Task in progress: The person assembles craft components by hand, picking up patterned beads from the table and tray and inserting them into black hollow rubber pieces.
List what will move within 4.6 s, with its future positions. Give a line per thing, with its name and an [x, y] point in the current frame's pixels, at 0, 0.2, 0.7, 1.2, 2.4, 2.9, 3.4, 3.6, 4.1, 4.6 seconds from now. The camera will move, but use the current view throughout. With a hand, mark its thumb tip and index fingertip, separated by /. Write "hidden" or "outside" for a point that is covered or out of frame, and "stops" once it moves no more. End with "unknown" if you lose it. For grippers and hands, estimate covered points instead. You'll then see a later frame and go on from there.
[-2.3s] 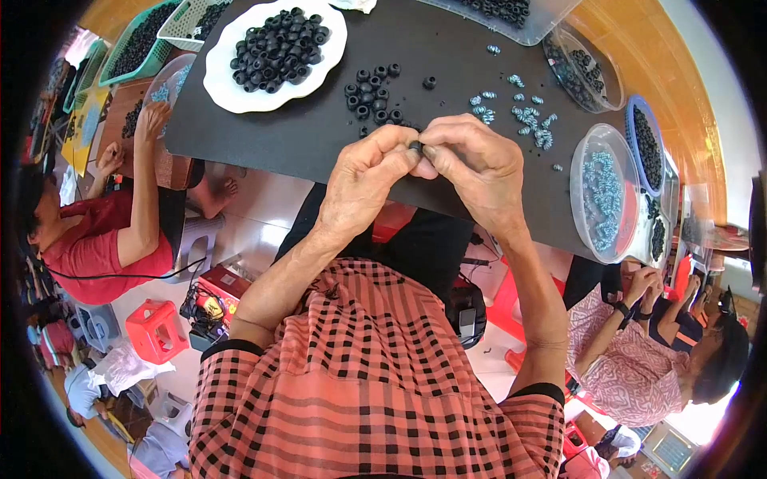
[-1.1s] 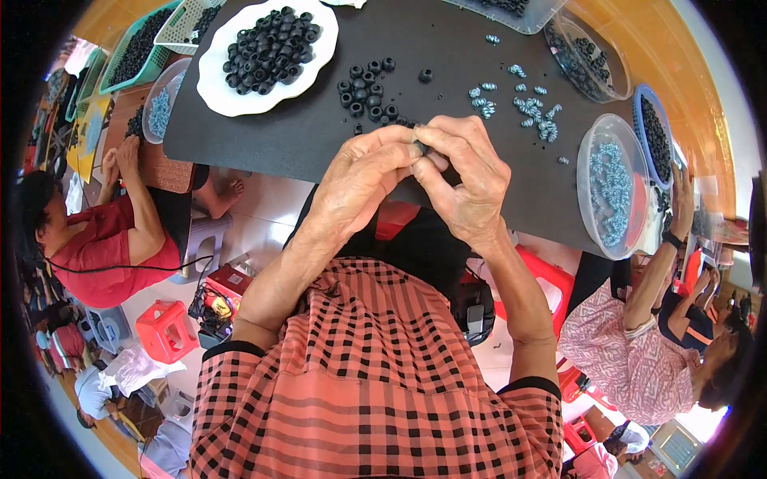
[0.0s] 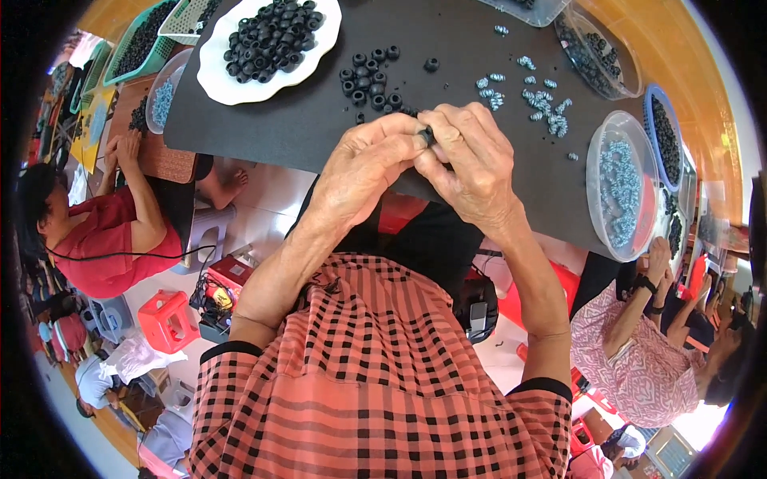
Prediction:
black hollow rubber piece: [427, 137] [429, 135] [423, 133] [417, 127] [629, 54] hidden hidden hidden hidden hidden
black hollow rubber piece: [431, 65] [431, 65] [431, 65] [431, 65] [431, 65] [433, 63] [441, 94] [432, 116] [451, 148] [461, 156]
left hand: [410, 136]/[432, 135] [412, 135]/[434, 133] [408, 134]/[430, 133] [396, 127]/[420, 127] [433, 161]/[441, 163] [440, 179]/[446, 173] [430, 153]/[448, 154] [418, 126]/[450, 130] [434, 145]/[455, 147] [446, 154]/[463, 146]
right hand: [427, 144]/[427, 115] [422, 148]/[425, 114] [422, 142]/[430, 123] [415, 141]/[422, 114] [623, 57]/[628, 53] [452, 70]/[443, 51] [454, 117]/[451, 89] [441, 135]/[443, 106] [453, 161]/[455, 132] [493, 148]/[493, 130]

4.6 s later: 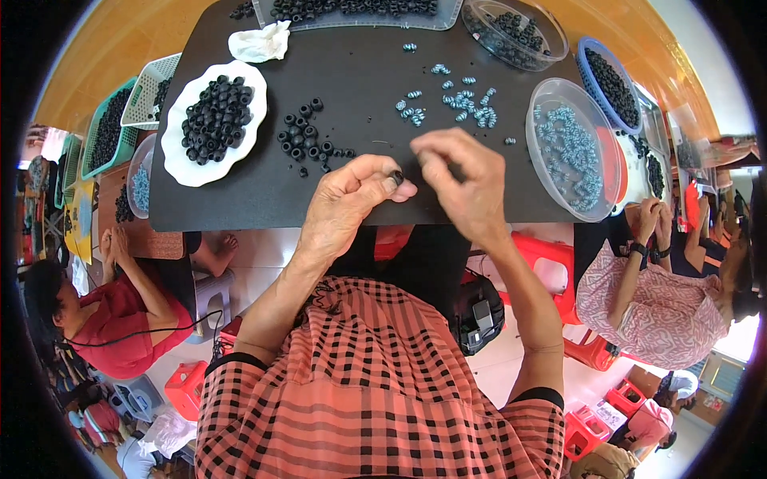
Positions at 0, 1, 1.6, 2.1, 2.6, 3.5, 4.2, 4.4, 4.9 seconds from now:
black hollow rubber piece: [395, 177] [395, 180] [393, 179] [393, 179] [392, 178] [391, 168] [395, 172] [395, 173] [405, 214]
left hand: [384, 179]/[398, 167] [391, 186]/[400, 174] [386, 186]/[397, 172] [384, 190]/[395, 171] [383, 189]/[394, 170] [384, 172]/[395, 161] [394, 181]/[405, 170] [395, 182]/[406, 170] [405, 219]/[417, 213]
right hand: [425, 160]/[419, 144] [443, 100]/[440, 93] [474, 102]/[468, 94] [475, 98]/[464, 90] [487, 138]/[482, 125] [411, 161]/[404, 153] [414, 170]/[409, 157] [410, 175]/[405, 166] [390, 152]/[388, 142]

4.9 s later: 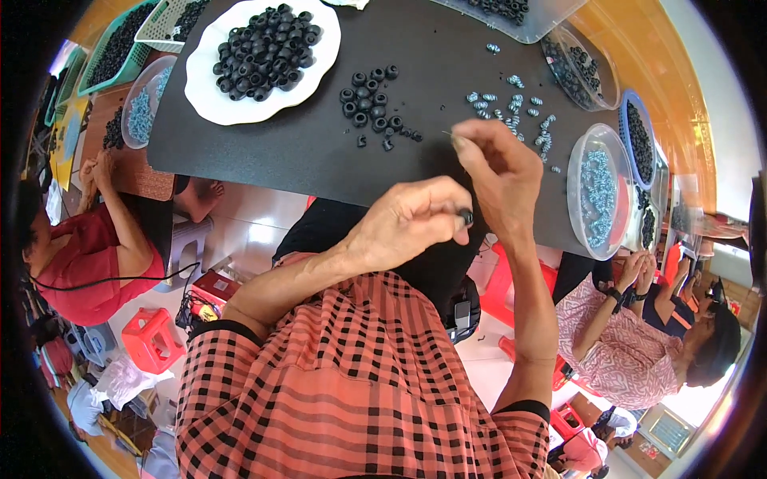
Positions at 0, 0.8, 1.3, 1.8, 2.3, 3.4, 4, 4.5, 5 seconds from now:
black hollow rubber piece: [465, 217] [432, 172] [454, 164] [462, 169] [463, 164] [467, 166] [589, 76] hidden hidden
small black plug: [417, 137] [458, 145] [467, 168] [469, 167] [471, 165] hidden hidden hidden hidden
left hand: [458, 220]/[469, 217] [424, 178]/[437, 171] [446, 168]/[454, 165] [454, 173]/[461, 170] [453, 168]/[463, 166] [456, 162]/[474, 163] [450, 183]/[458, 185] [461, 205]/[467, 197] [466, 208]/[471, 197]
right hand: [458, 148]/[460, 138] [461, 148]/[456, 135] [474, 170]/[470, 157] [476, 176]/[475, 162] [470, 176]/[474, 158] [460, 175]/[473, 151] [586, 82]/[592, 72] [508, 86]/[504, 72] [408, 88]/[398, 66]

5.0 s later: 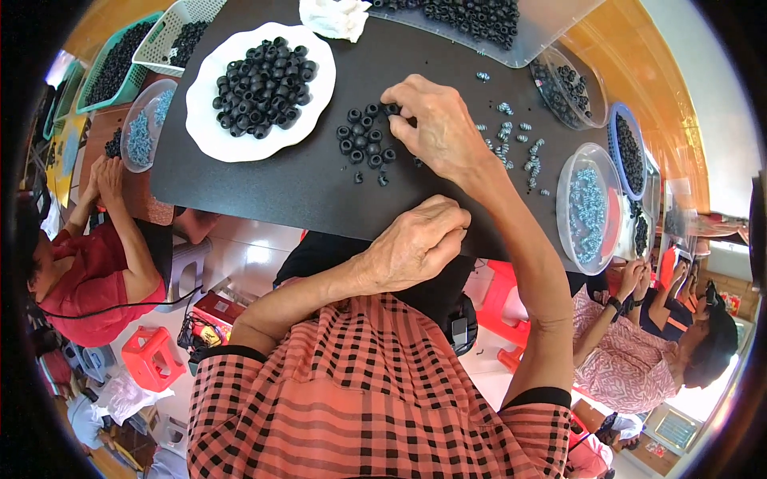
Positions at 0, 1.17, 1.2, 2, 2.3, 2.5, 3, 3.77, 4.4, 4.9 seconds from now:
black hollow rubber piece: [392, 108] [450, 203] [451, 203] [437, 205] [439, 208] stops
left hand: [458, 234]/[462, 224] [440, 197]/[452, 198] [438, 199]/[450, 200] [427, 204]/[438, 205] [429, 211]/[441, 209] stops
right hand: [400, 119]/[389, 98] [461, 206]/[461, 195] [459, 207]/[460, 197] [532, 186]/[532, 168] [519, 191]/[516, 180] [523, 190]/[521, 179] [594, 191]/[593, 181] [578, 189]/[574, 178] [581, 192]/[578, 181] [555, 202]/[551, 192]

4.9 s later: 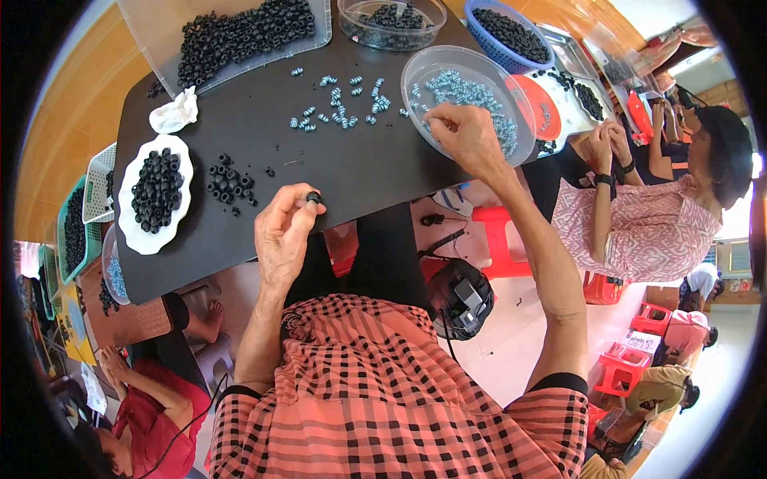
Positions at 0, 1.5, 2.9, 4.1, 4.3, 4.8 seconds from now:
black hollow rubber piece: [314, 198] [314, 202] [319, 203] [303, 183] [302, 188] [311, 208]
round clear tray of blue beads: [467, 107] [444, 125] stops
left hand: [311, 203]/[315, 197] [312, 208]/[315, 198] [319, 211]/[319, 200] [293, 189]/[309, 181] [294, 192]/[310, 184] [303, 212]/[319, 205]
right hand: [437, 121]/[431, 116] [441, 93]/[436, 84] [428, 75]/[425, 73] [314, 180]/[304, 173] [312, 186]/[303, 178] [310, 192]/[304, 191]

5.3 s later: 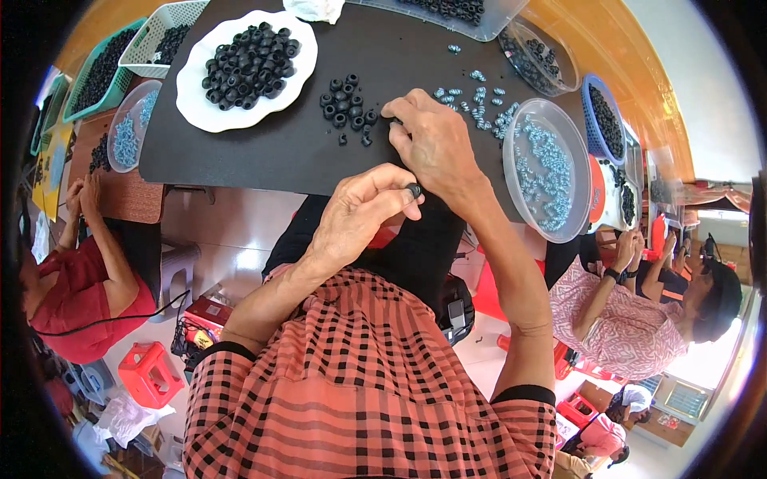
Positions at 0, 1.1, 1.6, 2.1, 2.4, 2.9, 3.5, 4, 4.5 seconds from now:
black hollow rubber piece: [413, 190] [419, 155] [419, 159] [421, 153] [424, 155] [427, 165] [425, 161] stops
small black plug: [393, 121] [430, 157] hidden hidden hidden hidden hidden hidden hidden
left hand: [402, 192]/[414, 196] [415, 159]/[422, 163] [413, 163]/[419, 165] [410, 153]/[426, 150] [412, 158]/[429, 155] [420, 167]/[429, 167] [418, 164]/[428, 166] [415, 159]/[432, 156] [417, 157]/[435, 159]
right hand: [394, 127]/[393, 115] [438, 162]/[434, 151] [431, 166]/[432, 154] [419, 170]/[429, 143] [422, 169]/[431, 144] [434, 168]/[438, 157] [431, 168]/[431, 149] [422, 169]/[433, 144] [416, 164]/[430, 136]

